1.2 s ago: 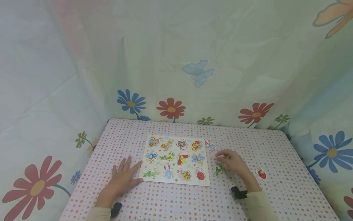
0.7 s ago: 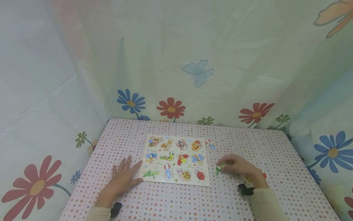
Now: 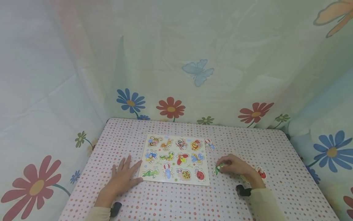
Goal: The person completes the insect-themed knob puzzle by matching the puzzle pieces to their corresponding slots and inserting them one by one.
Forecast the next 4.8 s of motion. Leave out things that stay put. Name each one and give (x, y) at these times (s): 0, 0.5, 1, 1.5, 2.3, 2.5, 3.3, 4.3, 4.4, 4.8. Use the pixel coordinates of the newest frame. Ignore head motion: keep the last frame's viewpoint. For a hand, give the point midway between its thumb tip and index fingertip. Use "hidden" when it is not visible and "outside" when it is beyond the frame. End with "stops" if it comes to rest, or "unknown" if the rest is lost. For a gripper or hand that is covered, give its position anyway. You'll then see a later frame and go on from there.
green grasshopper puzzle piece: (220, 168) (219, 168) (217, 166) (214, 163) (191, 165) (184, 166) (155, 169) (149, 172) stops
right hand: (225, 168) (226, 168) (226, 166) (224, 163) (200, 164) (193, 165) (165, 168) (156, 173) stops

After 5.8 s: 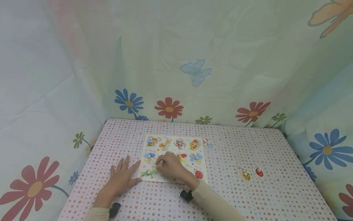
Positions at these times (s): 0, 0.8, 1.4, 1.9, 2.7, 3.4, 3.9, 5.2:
blue stag beetle puzzle piece: (208, 144) (208, 144) (208, 144) (207, 143) (208, 143) (201, 150) (200, 152) (186, 157)
right hand: (164, 166) (196, 145) (215, 139) (216, 142) (217, 144) (210, 149) (207, 152) (194, 156)

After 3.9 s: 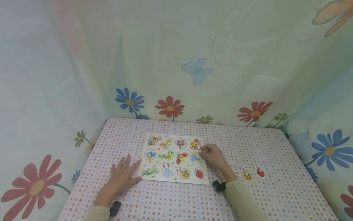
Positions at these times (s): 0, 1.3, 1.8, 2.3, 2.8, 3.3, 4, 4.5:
blue stag beetle puzzle piece: (200, 152) (187, 157) (174, 163) (166, 170) stops
right hand: (208, 152) (194, 156) (182, 162) (174, 169) (173, 171) (173, 171) (181, 161) (201, 155)

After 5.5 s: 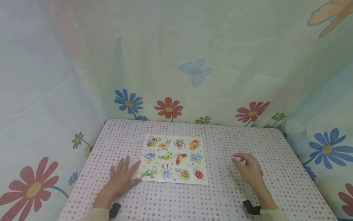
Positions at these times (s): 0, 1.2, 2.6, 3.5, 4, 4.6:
yellow snail puzzle piece: hidden (244, 173) (219, 167) (192, 170) (183, 175) (182, 174)
right hand: (240, 158) (255, 173) (228, 167) (200, 171) (192, 174) (190, 174)

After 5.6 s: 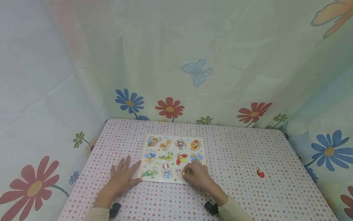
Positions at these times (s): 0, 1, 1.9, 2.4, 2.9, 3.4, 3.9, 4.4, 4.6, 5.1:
red ladybug puzzle piece: (260, 173) (260, 173) (260, 173) (260, 173) (259, 173) (259, 173) (259, 173) (248, 169) (243, 167) (226, 165)
right hand: (190, 175) (223, 159) (269, 165) (271, 170) stops

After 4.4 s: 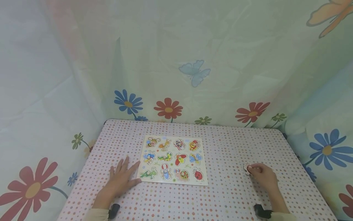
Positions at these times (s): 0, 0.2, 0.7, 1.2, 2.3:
red ladybug puzzle piece: (247, 169) (242, 167) (225, 165) (212, 167) (197, 174)

